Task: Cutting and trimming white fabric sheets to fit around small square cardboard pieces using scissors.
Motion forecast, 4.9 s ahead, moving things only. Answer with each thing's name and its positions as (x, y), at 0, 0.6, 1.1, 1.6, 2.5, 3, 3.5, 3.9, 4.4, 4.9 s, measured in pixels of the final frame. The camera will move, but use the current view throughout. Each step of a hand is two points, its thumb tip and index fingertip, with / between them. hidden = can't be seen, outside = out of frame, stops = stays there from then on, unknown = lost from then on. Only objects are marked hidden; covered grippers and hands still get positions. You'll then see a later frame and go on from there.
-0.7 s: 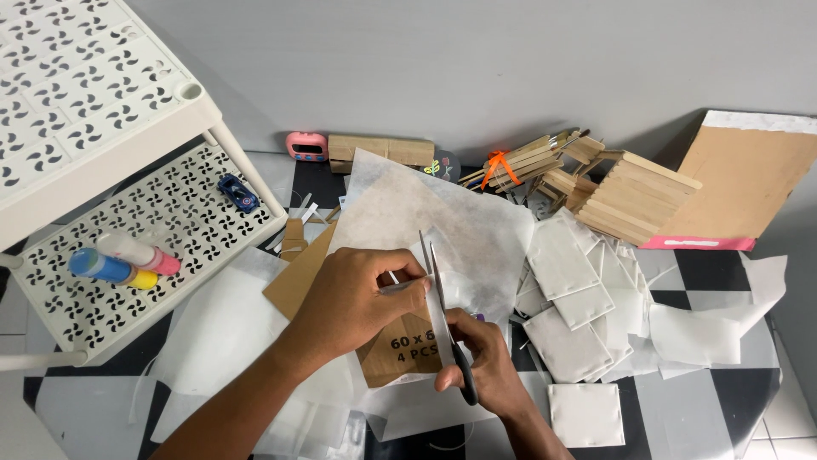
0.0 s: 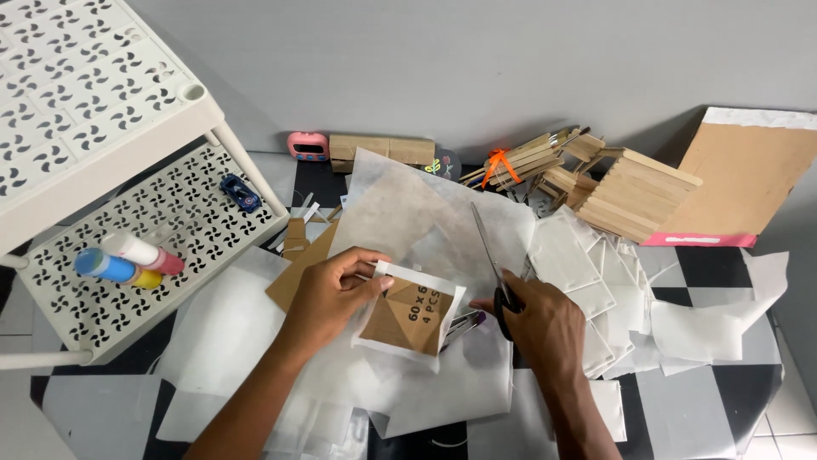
printed cardboard square with white fabric: (410, 316) (400, 327) (413, 362) (397, 330) (430, 357) (433, 361) (437, 354) (440, 351) (437, 347) (444, 328)
left hand: (383, 281)/(386, 259) (368, 313)/(363, 292) (383, 347)/(384, 324) (375, 326)/(376, 301) (426, 328)/(414, 310) (437, 323)/(435, 322) (428, 310)/(437, 303) (432, 309)/(441, 301) (431, 311)/(435, 300) (438, 312)/(436, 310)
right hand: (478, 303)/(507, 278) (496, 313)/(505, 291) (446, 333)/(445, 322) (427, 295)/(424, 287) (444, 315)/(440, 303) (440, 327)/(439, 312) (436, 311)/(439, 300) (437, 309)/(436, 296) (446, 308)/(440, 301) (448, 307)/(450, 303)

